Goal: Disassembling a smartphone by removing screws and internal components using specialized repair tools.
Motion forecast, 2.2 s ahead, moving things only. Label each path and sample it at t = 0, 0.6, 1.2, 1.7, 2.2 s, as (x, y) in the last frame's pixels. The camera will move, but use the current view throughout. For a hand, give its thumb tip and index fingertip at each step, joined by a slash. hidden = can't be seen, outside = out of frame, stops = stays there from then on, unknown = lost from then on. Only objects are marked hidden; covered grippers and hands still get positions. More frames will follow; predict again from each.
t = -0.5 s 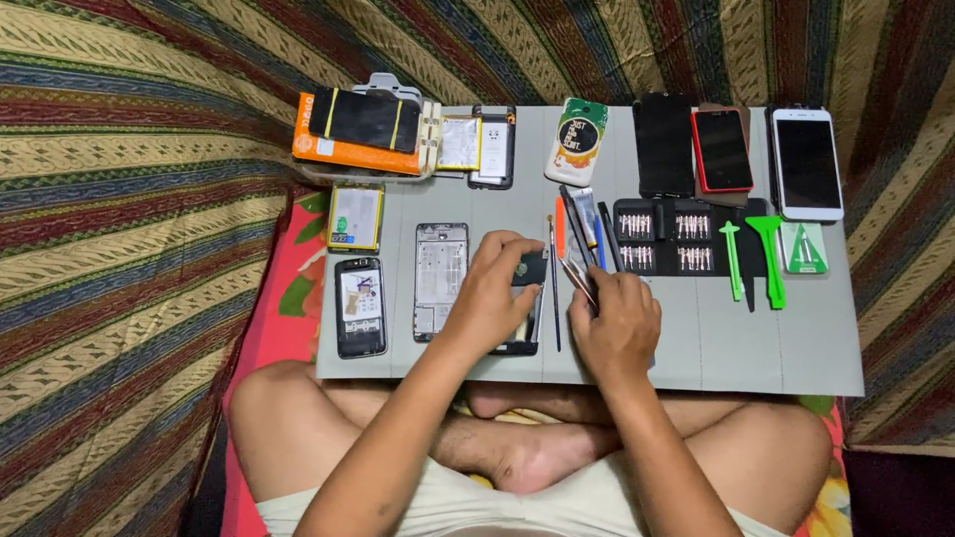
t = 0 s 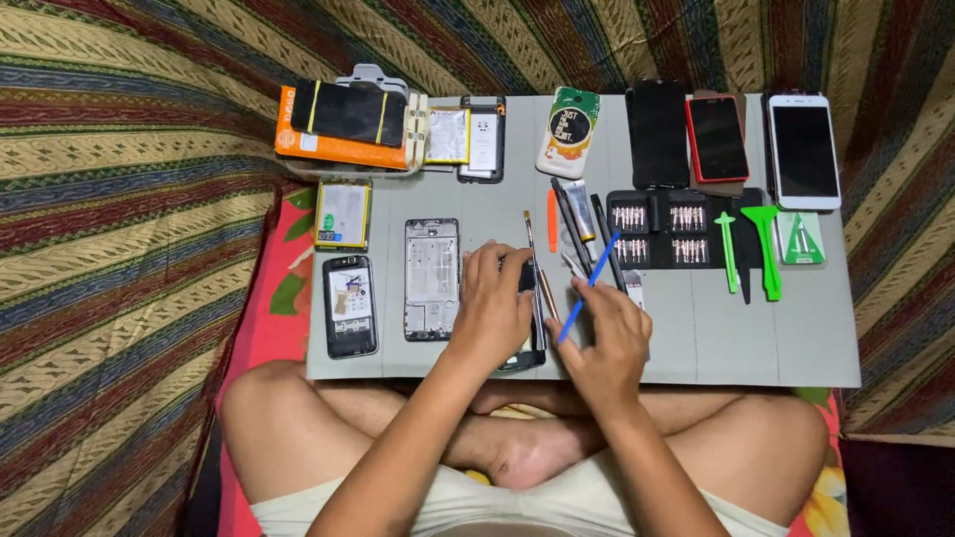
blue plastic spudger: (588, 286) (546, 234) (599, 291) (577, 343) (579, 308)
thin black brush: (534, 276) (535, 239) (554, 235) stops
left hand: (526, 294)/(527, 252) (516, 293)/(515, 242) (522, 336)/(522, 295) (522, 332)/(524, 310) (532, 335)/(520, 298)
right hand: (544, 319)/(574, 287) (539, 262)/(536, 231) (589, 293)/(586, 267) (557, 316)/(558, 310) (554, 287)/(551, 288)

